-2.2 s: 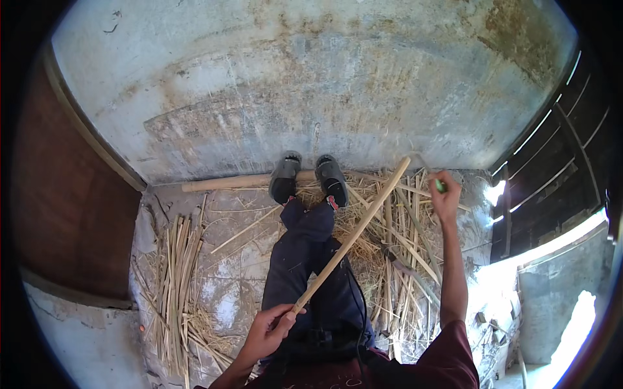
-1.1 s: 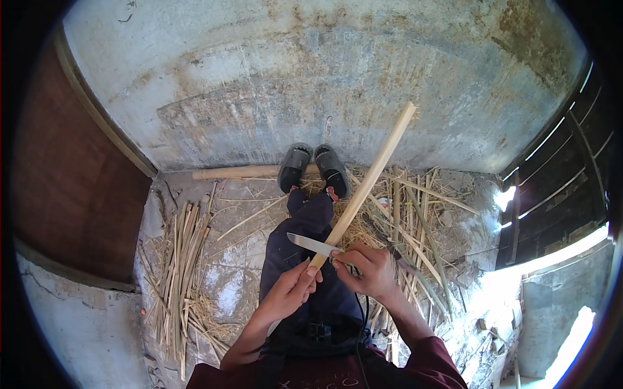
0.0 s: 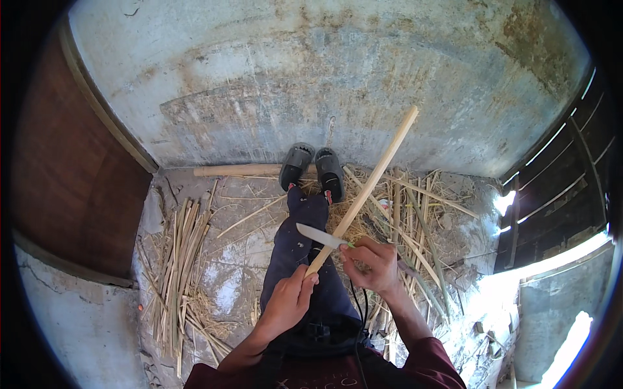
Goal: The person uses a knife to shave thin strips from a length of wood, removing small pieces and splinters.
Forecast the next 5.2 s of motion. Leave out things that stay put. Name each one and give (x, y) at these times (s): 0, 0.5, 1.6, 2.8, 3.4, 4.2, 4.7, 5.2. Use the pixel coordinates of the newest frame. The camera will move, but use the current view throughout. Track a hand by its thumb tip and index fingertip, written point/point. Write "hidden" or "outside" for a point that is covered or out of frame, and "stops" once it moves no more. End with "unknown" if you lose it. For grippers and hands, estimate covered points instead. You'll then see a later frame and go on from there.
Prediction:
long pale bamboo strip: (354, 208) (357, 214) (356, 224) (341, 230) (342, 222) (329, 216) (328, 209) (332, 224)
green-handled knife: (336, 243) (390, 210) (380, 201) (375, 198) (367, 189) (369, 183) (369, 168) hidden
left hand: (314, 277)/(311, 279) (312, 285)/(305, 288) (306, 294)/(298, 294) (293, 292)/(287, 291) (309, 271)/(300, 274) (297, 261)/(289, 264) (297, 260)/(289, 263) (290, 272)/(285, 273)
right hand: (345, 253)/(348, 253) (397, 222)/(398, 222) (389, 210)/(391, 211) (383, 210)/(386, 201) (376, 200)/(376, 192) (376, 184)/(376, 181) (377, 170)/(377, 171) (431, 171)/(433, 176)

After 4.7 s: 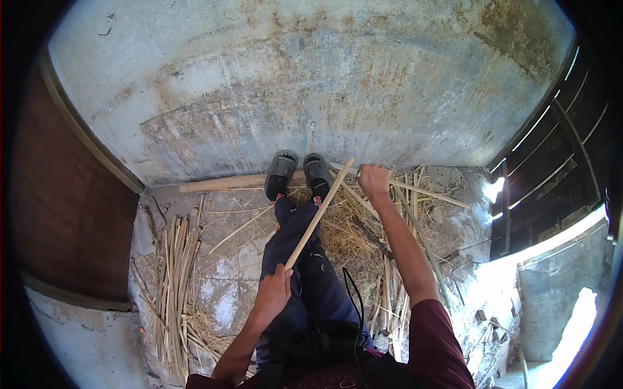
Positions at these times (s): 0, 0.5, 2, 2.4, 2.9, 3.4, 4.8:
long pale bamboo strip: (316, 219) (322, 233) (314, 239) (324, 229) (326, 221) (331, 213) (332, 210)
green-handled knife: (354, 172) hidden (338, 234) (309, 263) stops
left hand: (289, 272)/(282, 276) (284, 285)/(279, 286) (290, 283)/(294, 294) (301, 275)/(306, 284) (298, 269)/(302, 288) (297, 268)/(298, 292) (297, 269)/(301, 294)
right hand: (362, 173)/(362, 174) (418, 169)/(420, 173) (348, 246)/(351, 235) (321, 274)/(319, 266) (319, 279)/(318, 272) stops

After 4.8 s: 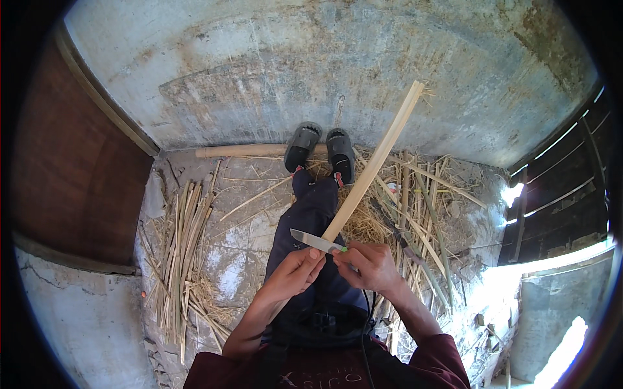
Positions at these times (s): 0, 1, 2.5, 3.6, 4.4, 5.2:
long pale bamboo strip: (359, 188) (367, 185) (352, 185) (376, 167) stops
green-handled knife: (328, 246) (329, 243) (352, 230) (327, 252) (330, 251) (326, 254)
left hand: (315, 247)/(315, 273) (316, 243)/(309, 273) (322, 253)/(319, 262) (321, 255)/(327, 263) (318, 253)/(325, 266) (315, 255)/(330, 259)
right hand: (338, 260)/(338, 255) (340, 255)/(346, 256) (356, 243)/(361, 233) (336, 266)/(340, 262) (339, 264)/(343, 260) (335, 268)/(338, 265)

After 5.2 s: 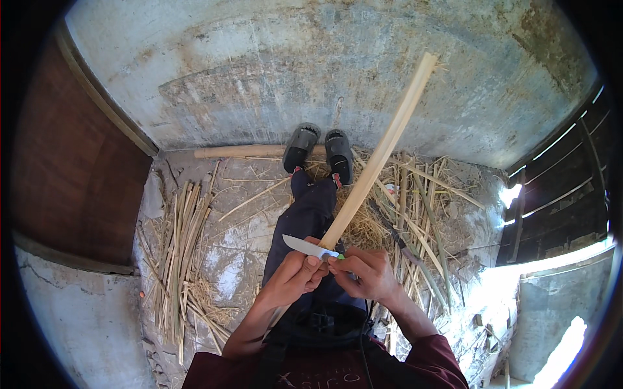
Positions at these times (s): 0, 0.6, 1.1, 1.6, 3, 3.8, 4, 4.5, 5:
long pale bamboo strip: (376, 166) (377, 165) (383, 165) (386, 174) (379, 182) (342, 214) (332, 233) (333, 215) (364, 184)
green-handled knife: (324, 253) (326, 252) (325, 251) (327, 249) (328, 249) (383, 207) (420, 177) (380, 209) (331, 243)
left hand: (314, 254)/(328, 258) (314, 254)/(320, 274) (314, 252)/(321, 274) (315, 249)/(311, 277) (314, 250)/(300, 276) (303, 259)/(289, 282) (301, 266)/(286, 288) (306, 260)/(305, 259) (323, 250)/(328, 255)
right hand: (334, 267)/(337, 264) (336, 265)/(339, 265) (334, 266)/(341, 267) (339, 260)/(344, 262) (341, 259)/(345, 262) (386, 216)/(391, 221) (421, 190)/(422, 193) (412, 200)/(410, 197) (339, 259)/(340, 253)

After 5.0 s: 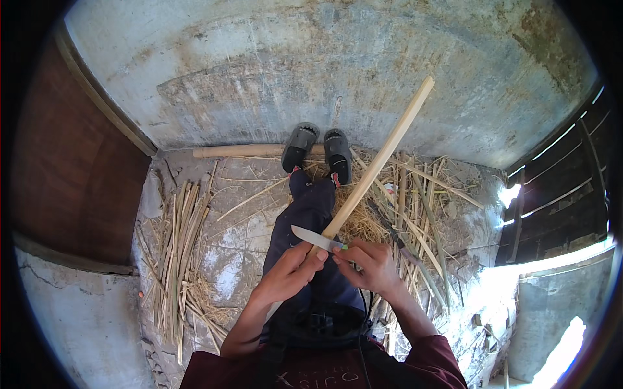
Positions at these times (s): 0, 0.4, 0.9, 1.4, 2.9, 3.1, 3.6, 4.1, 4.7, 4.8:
long pale bamboo strip: (363, 185) (382, 170) (401, 167) (403, 165) (404, 170) (395, 166) (404, 164) (401, 166) stops
green-handled knife: (330, 244) (328, 249) (331, 252) (332, 255) (331, 257) (330, 255) stops
left hand: (322, 251)/(327, 255) (319, 253)/(316, 272) (317, 253)/(327, 271) (317, 256)/(334, 268) (317, 257)/(319, 274) (319, 257)/(320, 277) (318, 258)/(331, 257) (320, 259)/(318, 276) stops
right hand: (337, 260)/(338, 253) (335, 262)/(339, 260) (339, 266)/(342, 264) (341, 267)/(342, 265) (338, 270)/(346, 272) (336, 269)/(343, 270) stops

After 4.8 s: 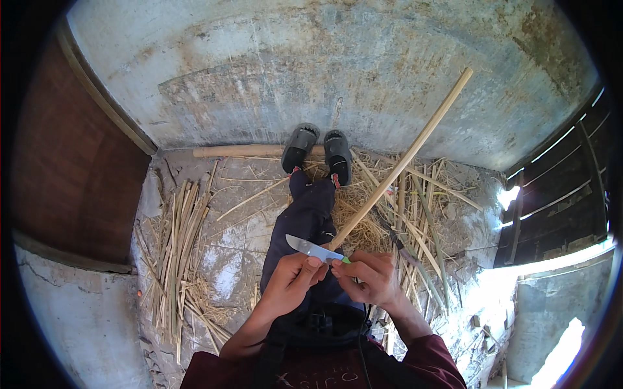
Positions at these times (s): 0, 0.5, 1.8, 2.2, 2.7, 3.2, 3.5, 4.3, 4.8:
long pale bamboo strip: (398, 169) (403, 170) (378, 179) (377, 179) (386, 187) (382, 187) (367, 180) (382, 182) (376, 191)
green-handled knife: (327, 255) (327, 258) (402, 205) (334, 249) (337, 251) (396, 218) (417, 208) (339, 254) (416, 196)
left hand: (319, 255)/(320, 279) (318, 256)/(317, 278) (309, 254)/(324, 261) (319, 262)/(325, 251) (329, 270)/(330, 257) (322, 273)/(325, 261) (318, 265)/(317, 251) (330, 271)/(324, 252) (325, 279)/(318, 265)
right hand: (336, 269)/(342, 270) (336, 270)/(342, 272) (401, 219)/(404, 222) (343, 261)/(346, 258) (343, 264)/(346, 263) (393, 231)/(397, 233) (414, 221)/(418, 222) (344, 264)/(351, 264) (409, 212)/(413, 215)

